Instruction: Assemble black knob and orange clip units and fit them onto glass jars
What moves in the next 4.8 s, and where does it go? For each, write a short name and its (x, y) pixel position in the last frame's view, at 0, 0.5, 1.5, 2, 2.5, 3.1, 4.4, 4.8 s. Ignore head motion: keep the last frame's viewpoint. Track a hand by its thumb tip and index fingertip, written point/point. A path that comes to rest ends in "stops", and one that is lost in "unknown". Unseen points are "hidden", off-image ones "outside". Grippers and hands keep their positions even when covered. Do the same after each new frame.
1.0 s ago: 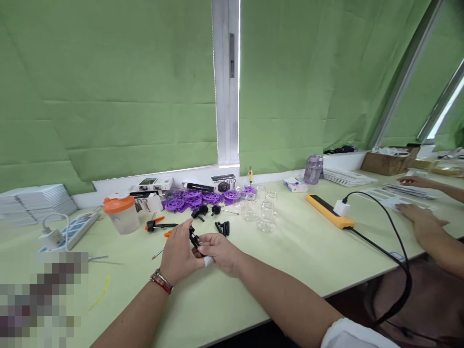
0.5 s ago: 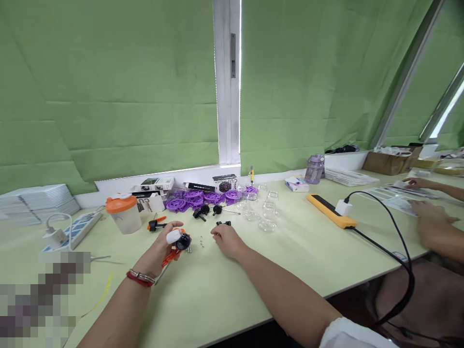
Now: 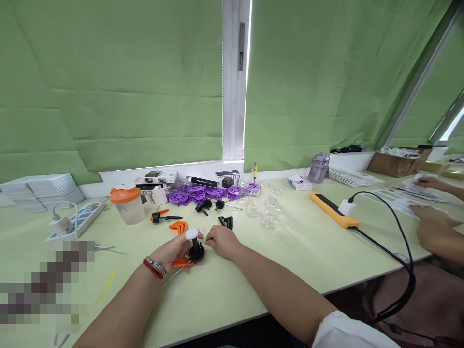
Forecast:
left hand: (198, 230)/(205, 233) (199, 229)/(207, 237) (205, 232)/(209, 241) stops
right hand: (207, 242)/(206, 243) (206, 238)/(206, 236) (201, 249)/(203, 244) (201, 251)/(203, 243) (202, 255)/(204, 242) stops

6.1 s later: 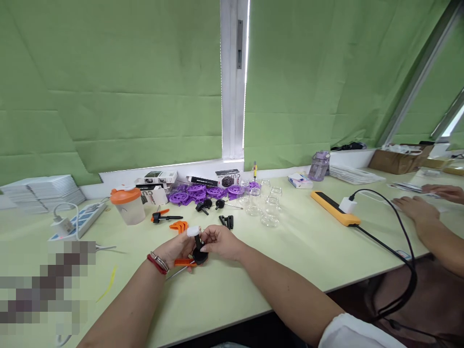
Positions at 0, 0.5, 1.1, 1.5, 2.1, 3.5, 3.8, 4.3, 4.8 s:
black knob unit with orange clip: (199, 253) (199, 254) (190, 223) (191, 217) (206, 231) (175, 213) (176, 216) (175, 217) (160, 220)
left hand: (202, 228)/(212, 240) (199, 228)/(211, 240) (161, 212)/(189, 212) (165, 218)/(186, 210) (195, 226)/(204, 219) (181, 215)/(179, 207) (170, 213)/(169, 203) (169, 216)/(166, 206) (200, 212)/(203, 203)
right hand: (199, 254)/(203, 242) (199, 253)/(202, 240) (204, 231)/(208, 231) (211, 224)/(213, 229) (224, 215)/(225, 219) (213, 225)/(215, 221) (214, 226)/(215, 224) stops

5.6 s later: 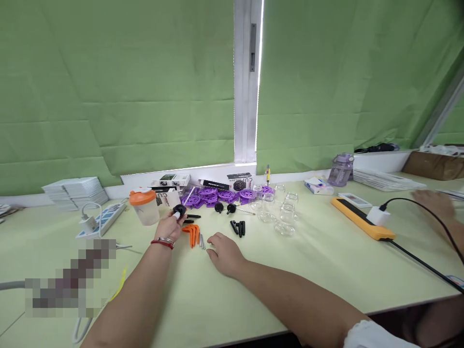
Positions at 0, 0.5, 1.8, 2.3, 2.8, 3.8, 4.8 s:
black knob with metal rod: (179, 212) (172, 215) (168, 221) (173, 218) (195, 225) (199, 224) (202, 227)
orange L-shaped clip: hidden hidden (190, 228) (199, 215) (231, 208) (227, 212) (215, 220)
left hand: (181, 215)/(180, 207) (178, 218)/(171, 211) (171, 216)/(171, 211) (177, 214)/(176, 212) (204, 229)/(203, 219) (207, 228)/(204, 215) (211, 233)/(208, 212)
right hand: (210, 250)/(207, 244) (196, 230)/(200, 231) (197, 233)/(199, 231) (205, 219)/(206, 221) (231, 215)/(234, 216) (231, 221)/(232, 220) (219, 231)/(223, 227)

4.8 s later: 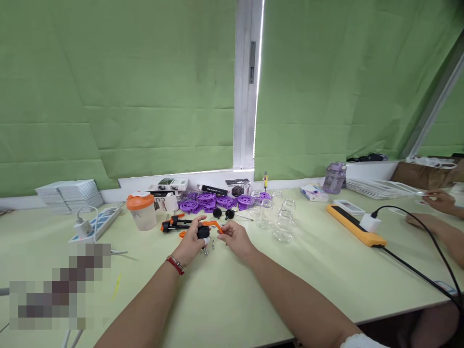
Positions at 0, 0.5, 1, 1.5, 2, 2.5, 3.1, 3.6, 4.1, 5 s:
black knob with metal rod: (203, 232) (204, 233) (204, 232) (190, 224) (191, 226) (191, 226) (208, 237) (212, 242) (216, 244) (212, 246)
orange L-shaped clip: (215, 225) (213, 228) (210, 226) (196, 220) (196, 221) (197, 221) (215, 233) (219, 238) (222, 240) (223, 239)
thin metal pin: hidden hidden hidden (204, 246) (207, 247) (209, 238) (219, 229) (219, 232) (218, 232) hidden
left hand: (210, 239)/(207, 218) (213, 239)/(208, 217) (211, 237)/(212, 224) (198, 225)/(195, 216) (201, 226)/(196, 216) (202, 228)/(198, 217) (217, 242)/(218, 228) (221, 249)/(226, 231) (226, 254)/(230, 234) (225, 250)/(226, 240)
right hand: (218, 236)/(222, 232) (217, 237)/(222, 234) (217, 237)/(217, 234) (209, 253)/(208, 257) (213, 254)/(211, 256) (217, 243)/(214, 245) (226, 229)/(223, 227) (226, 228)/(223, 227) (222, 227)/(215, 220) (214, 237)/(208, 241)

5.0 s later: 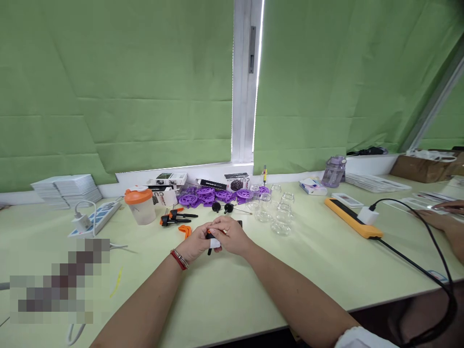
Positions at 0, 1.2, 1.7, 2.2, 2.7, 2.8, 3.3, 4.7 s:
black knob with metal rod: (211, 239) (198, 222) (196, 221) (200, 222) (200, 221) (199, 222) (200, 224) hidden
orange L-shaped clip: (222, 232) (206, 216) (204, 214) (208, 215) (208, 215) (208, 215) (207, 217) hidden
black plastic handle: hidden (246, 223) (219, 232) (219, 234) (220, 231) (220, 232) (219, 231) (212, 231)
left hand: (223, 243)/(225, 233) (206, 220)/(201, 215) (206, 218)/(199, 215) (208, 219)/(202, 216) (206, 218)/(201, 218) (205, 217)/(202, 218) (209, 229)/(202, 218) unknown
right hand: (213, 230)/(207, 235) (249, 227)/(249, 223) (222, 235)/(217, 232) (219, 237)/(215, 236) (221, 234)/(216, 234) (221, 234)/(216, 233) (220, 234)/(215, 234) (211, 237)/(208, 235)

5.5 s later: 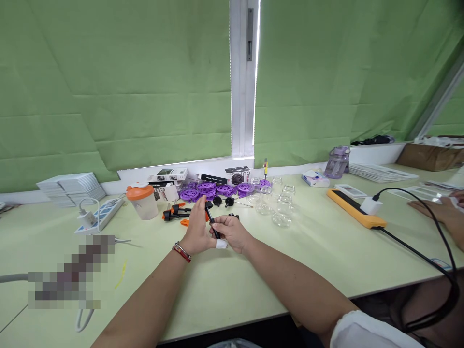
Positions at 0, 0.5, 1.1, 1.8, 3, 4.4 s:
black knob with metal rod: (207, 208) (208, 208) (208, 210) (207, 211) (191, 209) (212, 247)
black plastic handle: (216, 232) (217, 233) (217, 233) (216, 233) (198, 222) (210, 238)
left hand: (223, 241)/(208, 197) (223, 240)/(210, 199) (222, 237)/(211, 202) (222, 238)/(211, 204) (204, 227)/(195, 200) (214, 232)/(220, 233)
right hand: (211, 225)/(213, 226) (212, 224)/(213, 226) (212, 223)/(212, 226) (213, 224)/(212, 226) (216, 235)/(211, 235) (215, 240)/(214, 236)

